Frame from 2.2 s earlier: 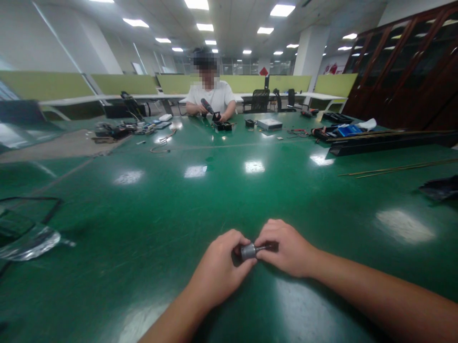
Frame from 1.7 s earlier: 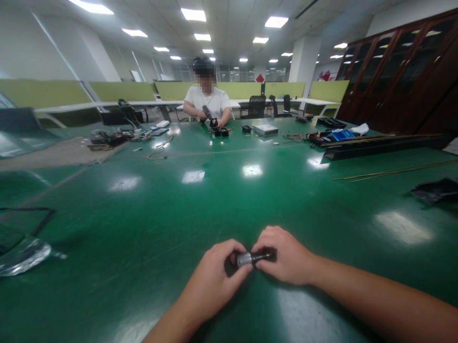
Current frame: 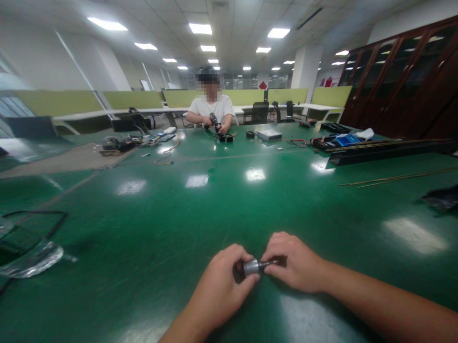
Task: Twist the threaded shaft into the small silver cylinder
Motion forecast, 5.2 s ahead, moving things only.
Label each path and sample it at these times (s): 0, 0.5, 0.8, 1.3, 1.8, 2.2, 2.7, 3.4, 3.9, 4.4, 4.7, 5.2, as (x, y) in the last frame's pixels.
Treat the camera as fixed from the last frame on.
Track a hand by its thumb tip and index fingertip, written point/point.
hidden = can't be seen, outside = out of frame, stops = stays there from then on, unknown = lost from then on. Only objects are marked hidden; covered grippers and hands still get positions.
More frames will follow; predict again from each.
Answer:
right hand: (265, 271)/(263, 269) (268, 271)/(264, 269) (270, 271)/(266, 269) (272, 270)/(269, 266) (273, 269)/(269, 265) (272, 270)/(271, 265) (275, 269)/(273, 266) (277, 266)/(276, 264) (281, 265)/(280, 262) (269, 271)/(268, 268) (264, 272)/(264, 265) (266, 272)/(262, 268)

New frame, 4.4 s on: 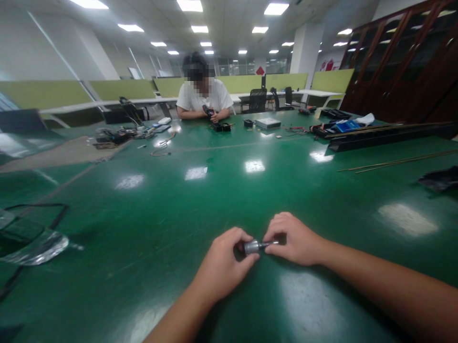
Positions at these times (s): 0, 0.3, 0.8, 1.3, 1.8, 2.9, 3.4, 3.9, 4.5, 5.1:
left hand: (254, 256)/(253, 249) (257, 250)/(256, 246) (257, 258)/(255, 251) (256, 258)/(253, 253) (256, 257)/(254, 253) (253, 253)/(250, 246) (252, 253)/(250, 245) (252, 252)/(250, 245) (252, 254)/(250, 246) (255, 244)/(256, 248)
right hand: (267, 251)/(267, 248) (262, 252)/(263, 246) (265, 252)/(261, 249) (266, 252)/(262, 249) (268, 251)/(264, 248) (268, 247)/(266, 243) (271, 243)/(270, 242) (275, 241)/(273, 240) (273, 243)/(272, 241) (261, 253)/(260, 246)

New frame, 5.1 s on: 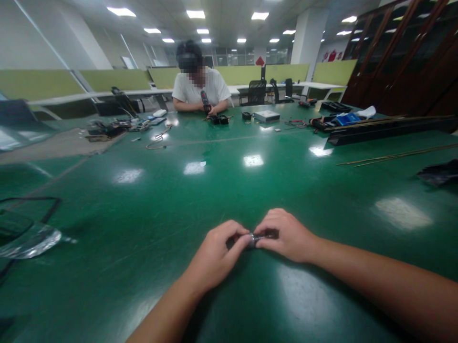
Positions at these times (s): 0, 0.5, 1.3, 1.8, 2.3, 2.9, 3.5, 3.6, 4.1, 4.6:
left hand: (250, 237)/(250, 241) (251, 247)/(249, 244) (252, 248)/(249, 242) (253, 249)/(250, 242) (252, 249)/(249, 242) (252, 250)/(249, 242) (251, 250)/(248, 243) (251, 250)/(248, 243) (250, 248)/(248, 240) (247, 243)/(247, 238)
right hand: (255, 246)/(255, 239) (260, 247)/(258, 241) (260, 244)/(257, 241) (259, 244)/(257, 242) (261, 245)/(259, 243) (261, 245)/(259, 243) (262, 245)/(260, 243) (262, 245)/(260, 243) (264, 242)/(262, 238) (265, 236)/(262, 234)

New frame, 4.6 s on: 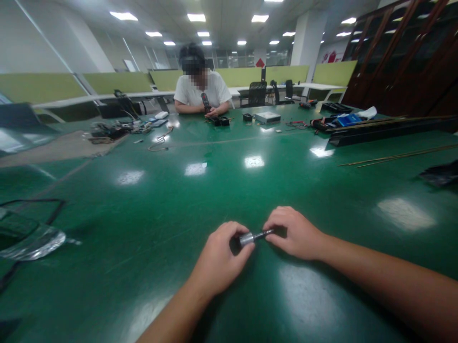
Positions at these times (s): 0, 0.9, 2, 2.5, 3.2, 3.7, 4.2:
right hand: (268, 237)/(265, 235) (276, 227)/(272, 225) (262, 245)/(259, 241) stops

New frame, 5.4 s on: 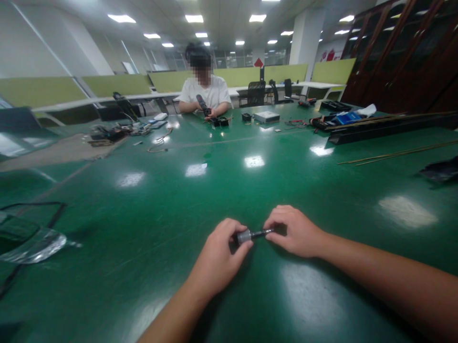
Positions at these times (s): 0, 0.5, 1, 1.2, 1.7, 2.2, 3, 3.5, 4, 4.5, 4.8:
left hand: (248, 242)/(247, 236) (247, 241)/(247, 234) (250, 243)/(249, 236) (255, 246)/(252, 239) (256, 241)/(255, 239) (255, 247)/(255, 241) (254, 246)/(251, 240) stops
right hand: (269, 236)/(267, 234) (275, 230)/(273, 229) (267, 238)/(266, 236) (261, 243)/(257, 240) (261, 244)/(259, 240) (264, 245)/(260, 241) (265, 244)/(261, 241) (265, 243)/(262, 240) (265, 244)/(263, 240) (268, 242)/(267, 238) (269, 240)/(268, 238)

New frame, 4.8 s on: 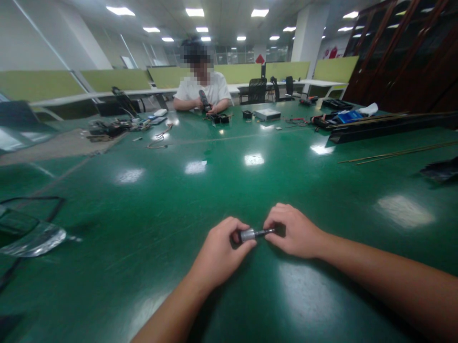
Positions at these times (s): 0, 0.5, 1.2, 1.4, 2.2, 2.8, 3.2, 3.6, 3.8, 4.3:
right hand: (269, 236)/(268, 234) (272, 230)/(271, 229) (274, 228)/(273, 227) (263, 236)/(263, 233) (262, 239)/(260, 235) (263, 240)/(260, 237) (263, 240)/(260, 237) (265, 239)/(263, 236) (266, 237)/(264, 234) (268, 234)/(265, 232)

